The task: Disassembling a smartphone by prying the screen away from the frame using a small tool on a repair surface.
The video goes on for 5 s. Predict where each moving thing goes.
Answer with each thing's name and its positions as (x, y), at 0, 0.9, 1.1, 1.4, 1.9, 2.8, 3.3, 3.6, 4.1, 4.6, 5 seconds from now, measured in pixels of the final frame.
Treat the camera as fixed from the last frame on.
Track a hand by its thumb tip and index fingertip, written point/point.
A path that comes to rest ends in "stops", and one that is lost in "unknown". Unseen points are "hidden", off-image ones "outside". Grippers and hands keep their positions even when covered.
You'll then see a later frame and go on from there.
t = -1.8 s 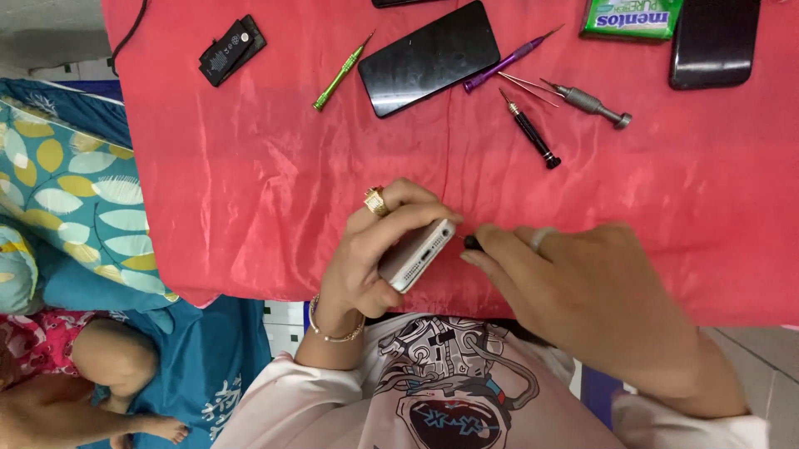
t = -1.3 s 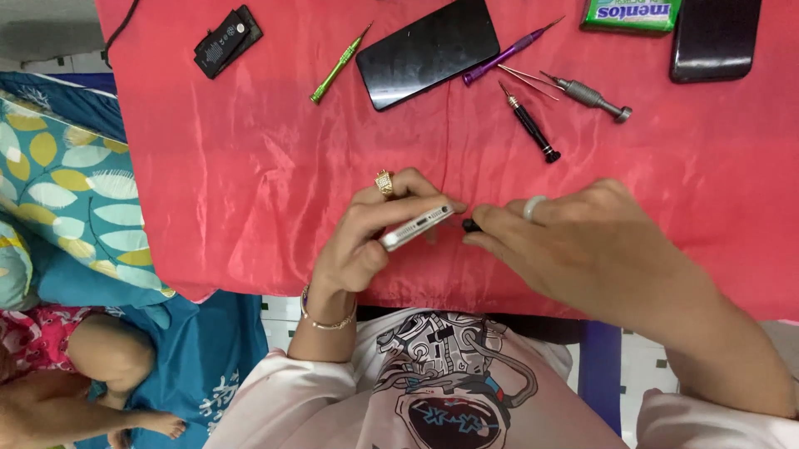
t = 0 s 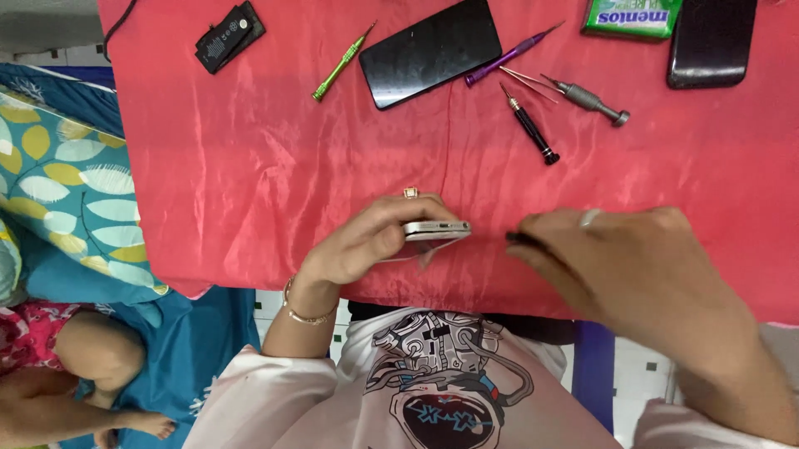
white smartphone: (427, 238) (452, 233) (445, 239) (379, 191) (369, 184) (359, 195) (371, 188) (380, 183) (377, 190) (362, 189) (378, 171)
black-handled pry blade: (524, 241) (513, 218) (518, 229) (495, 221) (470, 237) (457, 236) (447, 230) (459, 229) (465, 253) (454, 251) (469, 249)
left hand: (394, 238)/(455, 235) (439, 247)/(458, 227) (432, 264)/(458, 226) (321, 140)/(423, 159) (318, 123)/(406, 165) (286, 161)/(406, 170) (302, 164)/(417, 159) (321, 148)/(425, 156) (328, 127)/(416, 176) (282, 169)/(405, 155) (317, 136)/(418, 130)
right hand: (526, 248)/(536, 232) (474, 231)/(477, 222) (476, 239)/(479, 230) (487, 234)/(474, 203) (475, 245)/(480, 204) (473, 228)/(468, 206) (459, 227)/(457, 199) (467, 237)/(458, 203) (464, 267)/(457, 226) (459, 246)/(473, 228) (464, 255)/(473, 221)

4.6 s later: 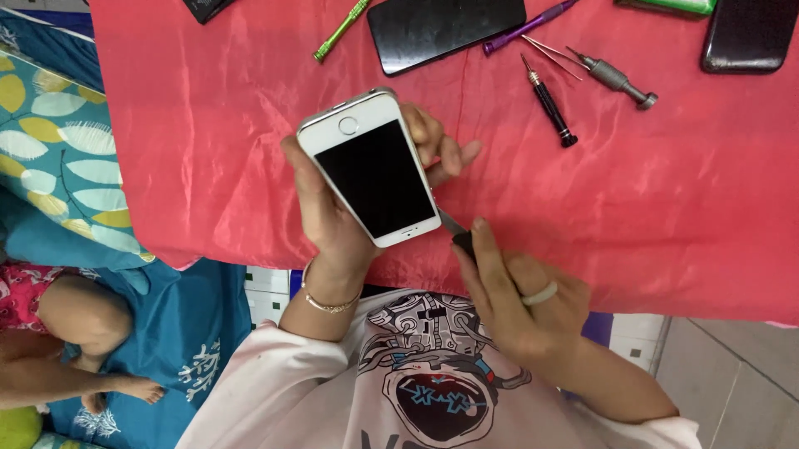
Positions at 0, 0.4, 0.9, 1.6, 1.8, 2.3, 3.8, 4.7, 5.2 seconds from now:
white smartphone: (373, 173) (388, 152) (381, 136) (379, 145) (379, 146) (381, 141) (346, 148) (347, 144) (354, 141)
black-handled pry blade: (464, 242) (479, 239) (476, 256) (450, 247) (451, 247) (448, 244) (430, 242) (436, 247) (441, 244)
left hand: (281, 147)/(424, 135) (319, 109)/(436, 107) (301, 107)/(409, 76) (317, 147)/(385, 80) (320, 159)/(385, 82) (322, 156)/(383, 82) (264, 172)/(344, 88) (263, 168)/(345, 85) (271, 145)/(370, 85)
right hand: (469, 236)/(487, 218) (473, 245)/(486, 210) (468, 272)/(477, 223) (454, 254)/(450, 229) (454, 251)/(457, 230) (454, 250)/(453, 228) (434, 249)/(434, 217) (455, 235)/(438, 216) (450, 257)/(437, 222)

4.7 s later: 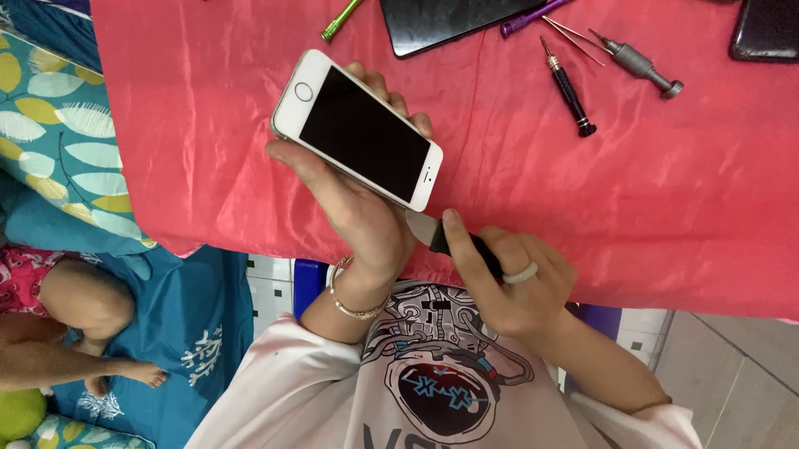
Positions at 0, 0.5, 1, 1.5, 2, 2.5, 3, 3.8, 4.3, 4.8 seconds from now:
white smartphone: (360, 132) (368, 129) (396, 123) (401, 124) (372, 136) (376, 139) (431, 177) (464, 226) (468, 232) (469, 223)
black-handled pry blade: (448, 242) (453, 238) (463, 227) (459, 228) (463, 246) (469, 244) (544, 180) (541, 247) (531, 262) (528, 261)
left hand: (270, 156)/(359, 67) (278, 131)/(387, 68) (313, 94)/(425, 63) (328, 102)/(433, 64) (277, 144)/(379, 77) (280, 139)/(388, 78) (319, 199)/(427, 128) (423, 247)/(479, 212) (431, 257)/(486, 218) (440, 235)/(494, 204)
right hand: (468, 230)/(452, 210) (462, 253)/(450, 216) (495, 225)/(465, 203) (498, 230)/(466, 198) (487, 232)/(469, 217) (482, 246)/(466, 215) (504, 201)/(508, 183) (532, 239)/(526, 224) (526, 254)/(515, 243) (543, 250)/(523, 233)

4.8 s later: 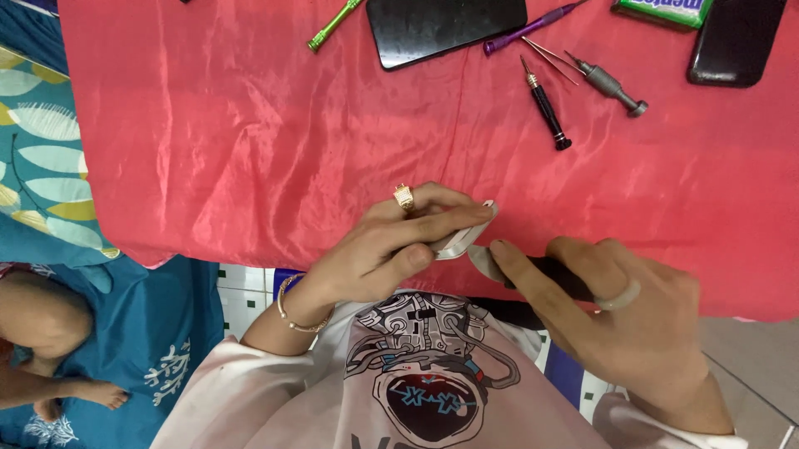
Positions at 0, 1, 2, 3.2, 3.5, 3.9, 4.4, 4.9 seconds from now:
white smartphone: (459, 236) (469, 262) (454, 236) (466, 254) (463, 250) (460, 251) (467, 265) (461, 254)
black-handled pry blade: (516, 271) (523, 253) (514, 254) (525, 244) (521, 248) (534, 254) (532, 264) (527, 256)
left hand: (433, 249)/(483, 216) (447, 264)/(487, 247) (435, 258)/(473, 217) (431, 260)/(486, 243) (428, 259)/(484, 238) (427, 267)/(483, 238) (437, 269)/(487, 253) (426, 256)/(486, 243)
right hand: (529, 260)/(510, 244) (551, 260)/(521, 254) (553, 256)/(513, 220) (539, 254)/(523, 248) (538, 253)/(517, 234) (538, 247)/(530, 234) (544, 271)/(530, 252) (536, 261)/(522, 239)

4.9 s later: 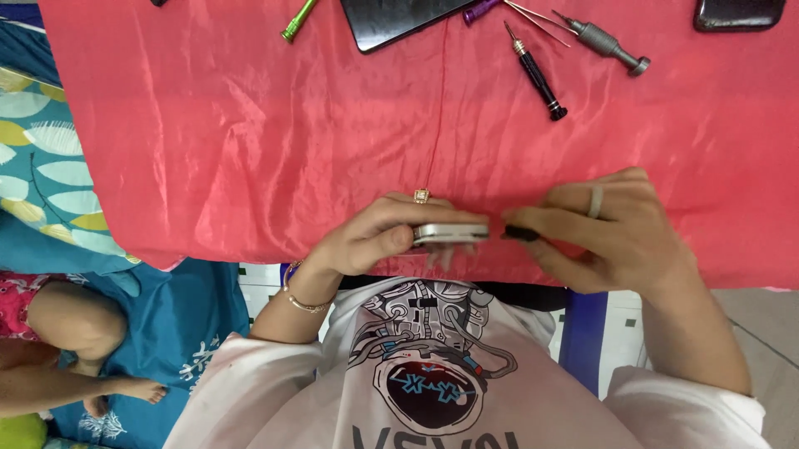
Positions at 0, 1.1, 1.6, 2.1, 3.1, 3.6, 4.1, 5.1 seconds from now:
white smartphone: (448, 234) (449, 161) (444, 165) (459, 158) (412, 104) (411, 85) (417, 82) (379, 83)
black-handled pry blade: (522, 233) (498, 156) (506, 161) (509, 150) (503, 94) (478, 161) (478, 160) (435, 168)
left hand: (409, 238)/(476, 221) (429, 201)/(448, 140) (442, 196)/(445, 127) (457, 206)/(463, 117) (416, 105)/(376, 0) (415, 102)/(396, 17) (424, 102)/(389, 11) (363, 104)/(373, 27)
right hand: (532, 237)/(514, 215) (464, 203)/(481, 134) (459, 204)/(468, 126) (477, 196)/(488, 122) (497, 101)/(488, 82) (474, 170)/(467, 152) (476, 168)/(472, 146) (435, 179)/(432, 151)

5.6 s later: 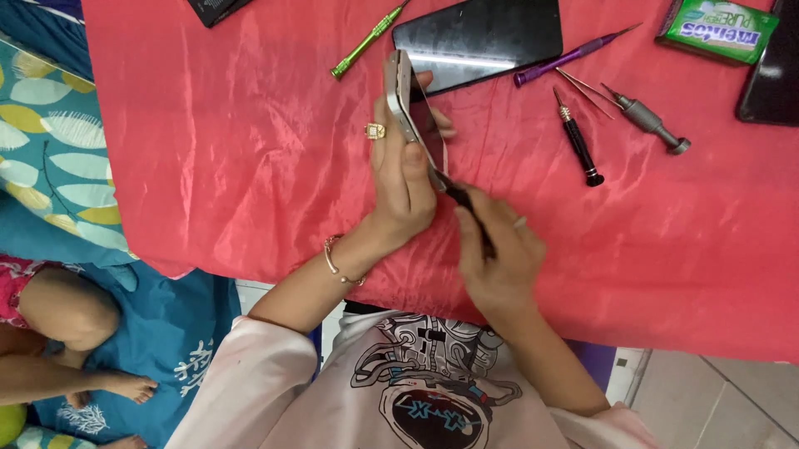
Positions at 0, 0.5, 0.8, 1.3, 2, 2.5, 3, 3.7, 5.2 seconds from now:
white smartphone: (418, 121) (406, 112) (408, 115) (415, 115) (416, 123) (419, 121) (420, 122) (427, 125) (440, 131)
black-handled pry blade: (462, 202) (464, 211) (462, 212) (452, 208) (466, 190) (483, 206) (472, 223) (470, 221) (473, 208)
left hand: (413, 136)/(399, 65) (389, 126)/(408, 69) (392, 130)/(404, 73) (394, 133)/(413, 76) (405, 134)/(410, 79) (403, 126)/(417, 76) (409, 131)/(414, 77) (414, 137)/(419, 75) (443, 136)/(404, 74)
right hand: (463, 211)/(465, 184) (465, 220)/(468, 198) (460, 218)/(466, 196) (454, 219)/(458, 194) (470, 207)/(477, 175) (479, 217)/(482, 199) (471, 232)/(474, 216) (471, 234)/(479, 210) (475, 219)/(482, 187)

